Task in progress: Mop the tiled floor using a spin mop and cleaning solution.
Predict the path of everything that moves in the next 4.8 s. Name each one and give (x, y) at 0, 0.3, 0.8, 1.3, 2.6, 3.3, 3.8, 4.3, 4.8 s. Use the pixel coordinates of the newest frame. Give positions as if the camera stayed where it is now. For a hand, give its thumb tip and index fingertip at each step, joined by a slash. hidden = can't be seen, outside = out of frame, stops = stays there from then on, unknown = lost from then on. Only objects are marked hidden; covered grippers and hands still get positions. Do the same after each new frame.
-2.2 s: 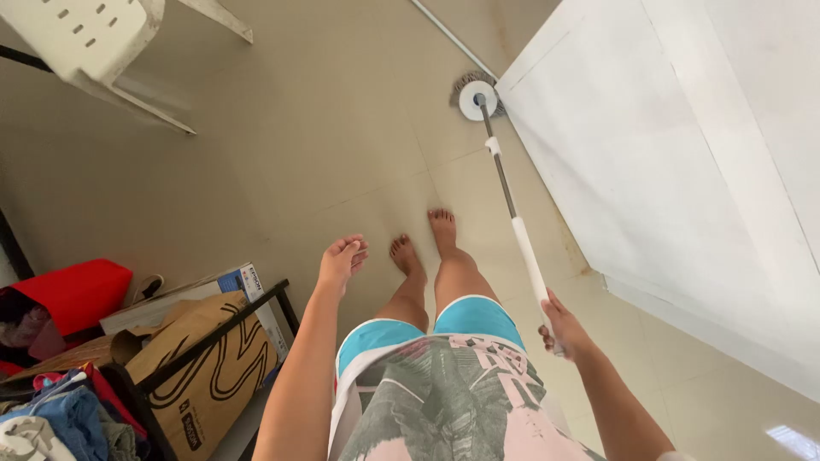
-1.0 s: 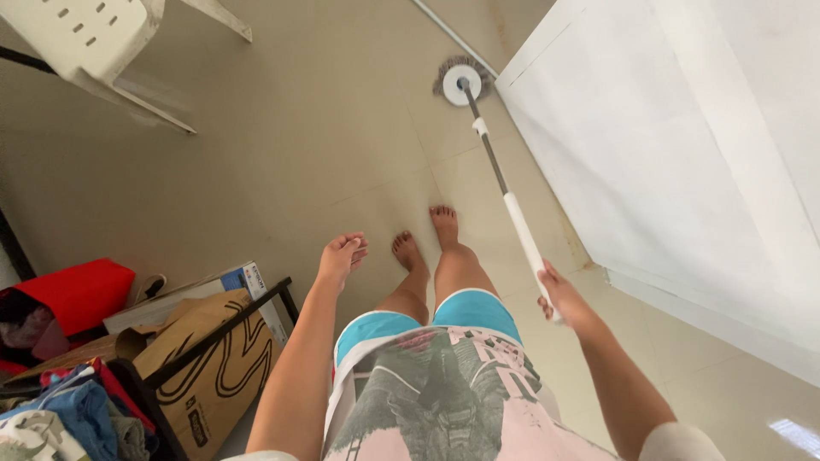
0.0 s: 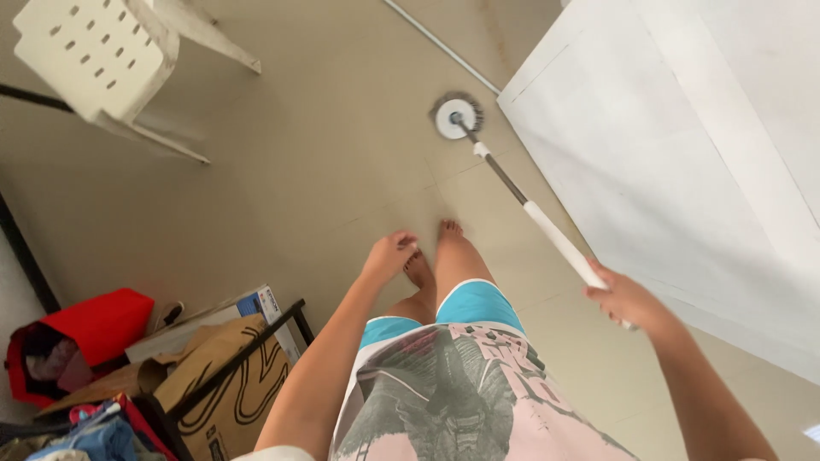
spin mop with white handle: (523, 201) (494, 148) (457, 17) outside outside outside outside outside outside
white door with metal knob: (653, 147) (653, 147) (653, 147) (707, 97) (711, 81) (742, 65) (767, 51) (786, 5) outside
left hand: (413, 246)/(415, 239) (485, 208)/(497, 175) (476, 15)/(478, 3) outside outside outside outside outside outside
right hand: (583, 290)/(589, 257) (557, 213)/(549, 187) outside outside outside unknown

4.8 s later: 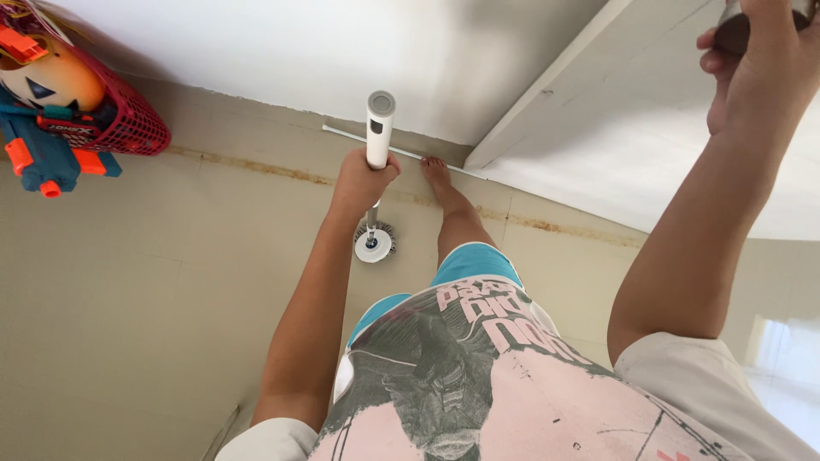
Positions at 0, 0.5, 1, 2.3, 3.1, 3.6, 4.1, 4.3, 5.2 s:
spin mop with white handle: (375, 173) (390, 178) (403, 164) (412, 153) (425, 192) (482, 237) (539, 306) (561, 338) (645, 356)
white door with metal knob: (660, 122) (677, 116) (698, 109) hidden hidden (635, 154) stops
left hand: (394, 169)/(394, 171) (408, 176)/(407, 179) (422, 160)/(421, 162) (431, 150)/(434, 154) (438, 191)/(442, 192) (503, 255)/(505, 242) (539, 332)/(546, 311) (520, 336)/(523, 320) (550, 401)/(549, 384)

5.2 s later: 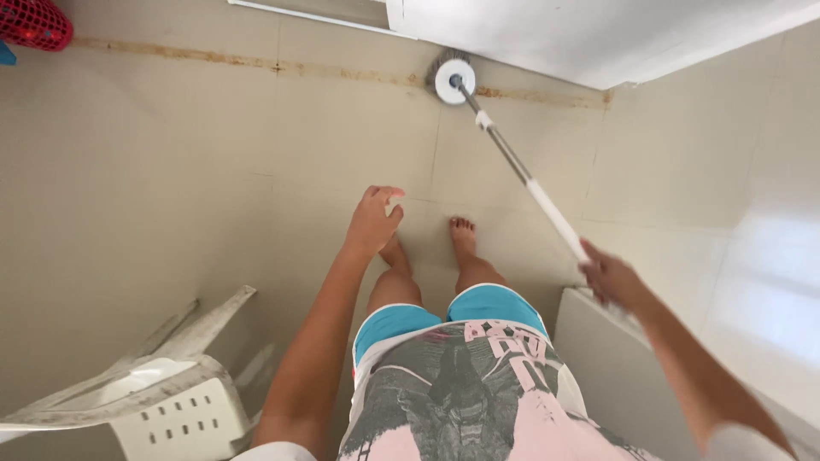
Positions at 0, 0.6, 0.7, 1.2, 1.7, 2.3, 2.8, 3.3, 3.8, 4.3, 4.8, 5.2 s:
spin mop with white handle: (523, 174) (492, 166) (473, 140) (522, 203) (535, 215) (521, 176) (481, 136) (534, 203) (522, 179) (479, 143) (531, 210) (497, 167)
left hand: (399, 210)/(401, 195) (435, 231)/(434, 217) (432, 235)/(430, 221) (438, 244)/(435, 233) (430, 253)/(428, 242) (395, 243)/(396, 237) (388, 249)/(388, 244) (385, 261)/(384, 254) (383, 270)/(383, 263) (381, 272)/(381, 265) stops
right hand: (582, 269)/(581, 244) (553, 241)/(548, 217) (532, 213)/(527, 190) (593, 276)/(586, 252) (608, 285)/(601, 261) (597, 246)/(591, 222) (548, 202)/(543, 178) (611, 270)/(604, 247) (601, 243)/(593, 219) (550, 200)/(544, 177) (612, 275)/(604, 250) (576, 226)/(564, 212)

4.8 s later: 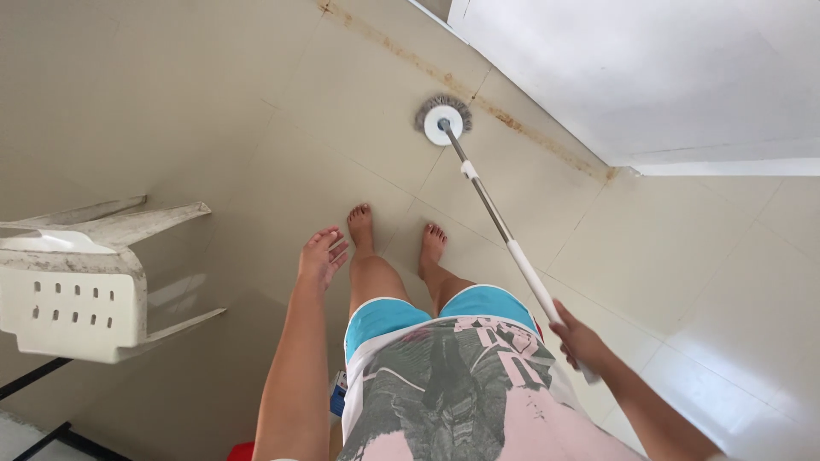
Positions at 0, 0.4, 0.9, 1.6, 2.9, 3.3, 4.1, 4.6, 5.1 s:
spin mop with white handle: (505, 233) (491, 179) (492, 174) (492, 175) (493, 250) (341, 132) (361, 130) (423, 206) (382, 54)
left hand: (334, 232)/(337, 227) (335, 233)/(338, 227) (349, 232)/(351, 226) (345, 228)/(348, 223) (304, 236)/(308, 231) (252, 233)/(256, 228) (256, 211)/(262, 208) (231, 222)/(238, 219) (265, 206)/(271, 204)
right hand: (552, 320)/(554, 296) (539, 261)/(533, 246) (541, 256)/(544, 280) (543, 258)/(543, 281) (574, 329)/(569, 301) (411, 196)/(407, 174) (400, 212)/(409, 188) (456, 292)/(468, 268) (426, 132)/(435, 113)

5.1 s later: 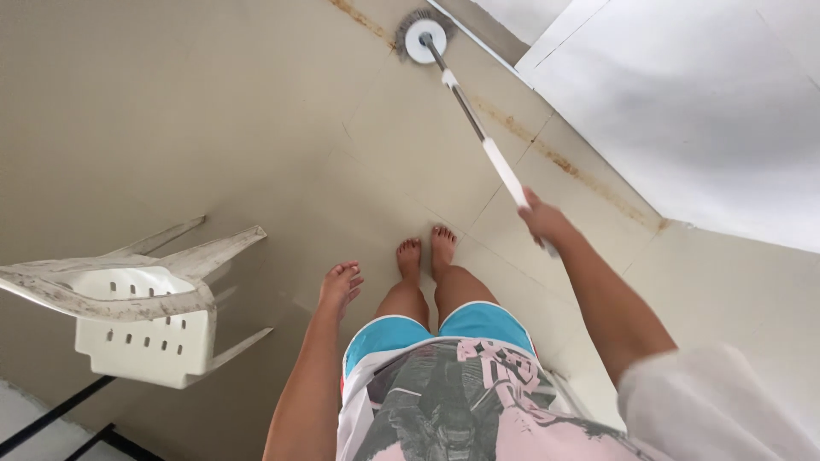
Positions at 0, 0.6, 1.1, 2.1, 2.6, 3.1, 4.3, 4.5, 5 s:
spin mop with white handle: (482, 134) (517, 282) (304, 127) (266, 101) (403, 205) (199, 33) (257, 71) (378, 154) (250, 37)
left hand: (354, 269)/(357, 264) (351, 249)/(353, 244) (259, 255)/(264, 250) (241, 252)/(247, 248) (243, 210)/(246, 207) (189, 199)/(195, 197) (185, 207)/(192, 204) (189, 182)/(196, 179) (182, 170)/(189, 168)
right hand: (521, 214)/(527, 192) (596, 369)/(591, 339) (366, 187)/(365, 163) (339, 161)/(336, 135) (476, 287)/(476, 259) (271, 100)/(270, 78) (338, 130)/(333, 107) (448, 224)/(449, 197) (320, 99)/(320, 75)

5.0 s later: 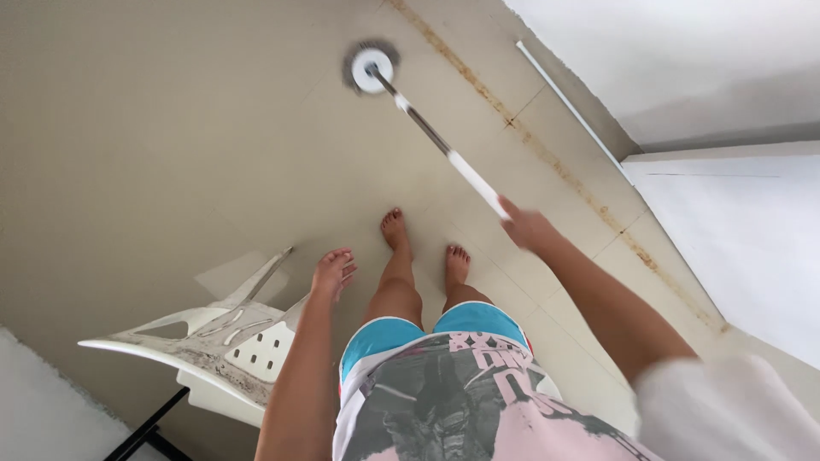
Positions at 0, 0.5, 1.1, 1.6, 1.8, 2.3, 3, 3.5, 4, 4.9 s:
spin mop with white handle: (445, 149) (544, 244) (463, 103) (554, 242) (547, 268) (527, 178) (501, 203) (485, 103) (455, 186) (433, 177)
left hand: (347, 253)/(350, 249) (349, 262)/(352, 259) (342, 259)/(344, 256) (345, 258)/(348, 254) (360, 250)/(363, 246) (342, 251)/(345, 248) (326, 216)/(330, 214) (301, 221)/(306, 218) (288, 223)/(292, 220) (282, 233)/(286, 231)
right hand: (504, 223)/(503, 196) (619, 334)/(618, 305) (523, 177)/(526, 153) (609, 342)/(613, 314) (583, 376)/(593, 353) (538, 277)/(553, 257) (493, 307)/(511, 287) (495, 197)/(510, 177) (472, 287)/(488, 263) (465, 272)/(477, 246)

